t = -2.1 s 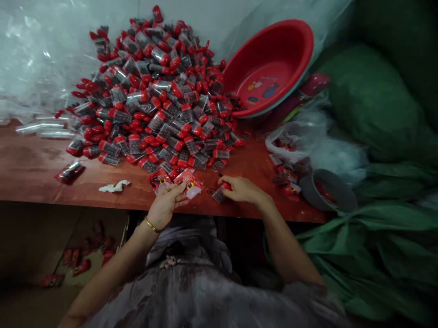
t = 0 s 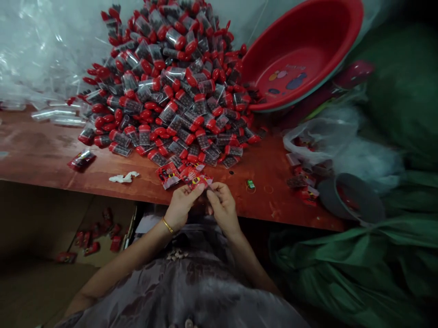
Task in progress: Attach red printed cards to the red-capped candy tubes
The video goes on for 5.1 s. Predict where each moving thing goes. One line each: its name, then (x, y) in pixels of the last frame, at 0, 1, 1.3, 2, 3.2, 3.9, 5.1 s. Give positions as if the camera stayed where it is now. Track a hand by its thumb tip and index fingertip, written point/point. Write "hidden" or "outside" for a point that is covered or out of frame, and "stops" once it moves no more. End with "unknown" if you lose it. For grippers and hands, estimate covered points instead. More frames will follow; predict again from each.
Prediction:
red-capped candy tube: (207, 190) (76, 164) (50, 171) stops
red printed card: (199, 182) (73, 164) (47, 171) stops
red-capped candy tube: hidden hidden hidden (210, 168) (221, 180) (221, 180) (226, 195)
red printed card: (170, 175) (170, 175) (170, 175) (169, 175) (167, 168) (178, 176) (198, 181)
left hand: (206, 185)/(206, 188) (79, 153)/(99, 155) (149, 164)/(148, 155) (172, 178)/(171, 172) (167, 176)/(158, 166) (185, 175)/(183, 172) (196, 178)/(189, 183)
right hand: (208, 191)/(209, 191) (192, 183)/(192, 180) (184, 172)/(181, 164) (213, 175)/(211, 168) (173, 176)/(168, 172) (187, 178)/(187, 191) (229, 198)/(220, 198)

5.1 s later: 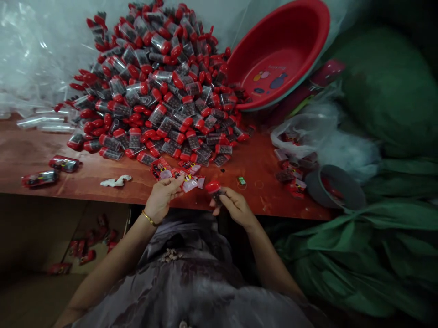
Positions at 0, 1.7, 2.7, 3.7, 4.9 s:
red-capped candy tube: (217, 192) (195, 188) (176, 182) (63, 167) (63, 173)
red printed card: (188, 180) (187, 178) (169, 171) (59, 166) (61, 173)
small stack of red printed cards: hidden hidden hidden (162, 170) (170, 174)
left hand: (186, 177)/(180, 183) (187, 180)/(188, 189) (178, 175)/(180, 181) (58, 157)/(86, 155) (164, 188)/(171, 178)
right hand: (220, 195)/(212, 196) (199, 190)/(194, 194) (185, 185)/(182, 187) (183, 179)/(184, 176) (197, 179)/(193, 172)

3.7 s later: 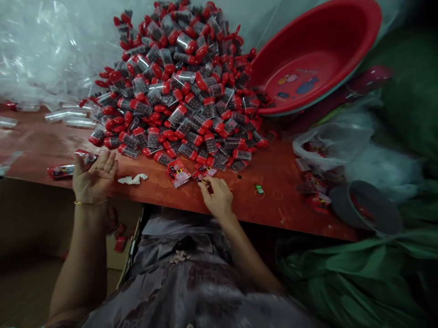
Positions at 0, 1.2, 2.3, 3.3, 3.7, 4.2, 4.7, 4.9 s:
red-capped candy tube: hidden hidden hidden hidden hidden (248, 166) (242, 179) (240, 180)
red printed card: hidden hidden hidden (209, 179) (204, 180) (208, 182) (213, 189) (208, 191)
small stack of red printed cards: (179, 172) (186, 176) (191, 169) stops
left hand: (83, 153)/(108, 152) (179, 191)/(187, 181) (189, 182)/(188, 169) (200, 189)/(196, 175) (209, 183)/(208, 184) (214, 173)/(208, 176) (215, 180)/(213, 184) (216, 182)/(212, 184)
right hand: (201, 183)/(201, 180) (213, 183)/(208, 176) (206, 176)/(207, 169) (219, 178)/(216, 187) (213, 183)/(209, 193) (238, 163)/(244, 164) (235, 185)/(241, 176) (236, 184)/(240, 174)

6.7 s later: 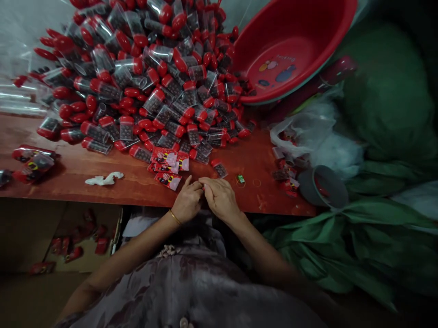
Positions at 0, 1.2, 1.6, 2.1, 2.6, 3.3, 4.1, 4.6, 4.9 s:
red-capped candy tube: (213, 188) (213, 188) (213, 188) (214, 187) (208, 204) (200, 194) (181, 194) (165, 199) (75, 218)
red printed card: hidden (195, 192) (186, 193) (183, 183) (187, 186) (183, 178) (169, 177) (159, 188) (67, 215)
left hand: (201, 195)/(207, 195) (200, 192)/(199, 191) (191, 189)/(184, 194) (185, 177)/(182, 181) (190, 179)/(186, 179) (194, 185)/(192, 186) (183, 181)/(191, 179) (171, 192)/(185, 191) (85, 212)/(99, 205)
right hand: (206, 184)/(197, 180) (205, 192)/(203, 203) (205, 193)/(203, 205) (212, 189)/(212, 186) (209, 202)/(205, 201) (198, 196)/(195, 194) (184, 196)/(178, 195) (160, 205)/(173, 209) (187, 186)/(190, 184)

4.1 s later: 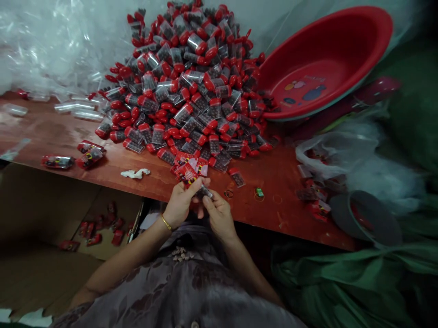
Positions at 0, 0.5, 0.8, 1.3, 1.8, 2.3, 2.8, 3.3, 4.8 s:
red-capped candy tube: (201, 190) (188, 191) (114, 198) hidden hidden hidden hidden hidden hidden
red printed card: (190, 177) (181, 184) (107, 196) hidden hidden hidden hidden hidden hidden
red-capped candy tube: (235, 177) (235, 177) (235, 177) (235, 177) (235, 177) (235, 177) (235, 177) (229, 182) (223, 207)
red printed card: (188, 181) (188, 181) (188, 181) (188, 181) (193, 173) (198, 166) (202, 173) (207, 181) (205, 187)
left hand: (203, 180)/(210, 181) (192, 187)/(203, 191) (119, 196)/(129, 193) (182, 198)/(181, 186) (194, 181)/(194, 172) (200, 170)/(198, 170) (208, 169)/(202, 172) (211, 174)/(206, 176) (211, 183)/(207, 187)
right hand: (203, 195)/(196, 195) (180, 200)/(190, 207) (204, 189)/(207, 188) (188, 160)/(194, 154) (194, 152)/(191, 149) (206, 170)/(201, 174) (225, 177)/(230, 173) (229, 186)/(230, 178) (224, 212)/(220, 212)

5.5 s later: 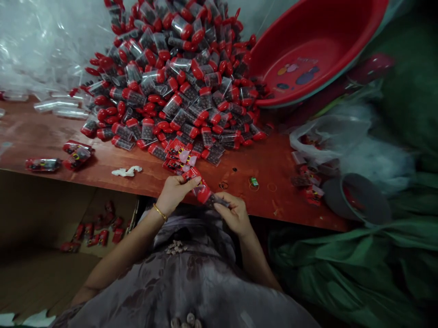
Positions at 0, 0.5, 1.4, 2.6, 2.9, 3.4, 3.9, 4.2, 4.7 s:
red-capped candy tube: (213, 198) (211, 192) (207, 187) (186, 187) (129, 198) hidden hidden hidden hidden
red printed card: (196, 182) (198, 177) (198, 176) (181, 178) (123, 195) hidden hidden hidden hidden
red-capped candy tube: hidden hidden hidden (211, 154) (213, 155) (208, 171) (205, 171) hidden hidden
left hand: (202, 179)/(201, 183) (208, 186)/(205, 184) (208, 185)/(209, 188) (190, 187)/(192, 196) (134, 201)/(140, 203) (168, 171)/(166, 160) (180, 156)/(178, 149) (181, 162)/(172, 149) (182, 159)/(171, 145)
right hand: (214, 204)/(211, 204) (212, 196)/(207, 196) (206, 192)/(201, 193) (187, 193)/(195, 201) (194, 175)/(197, 165) (207, 177)/(210, 168) (201, 168)/(201, 162) (182, 152)/(187, 152) (196, 148)/(192, 151)

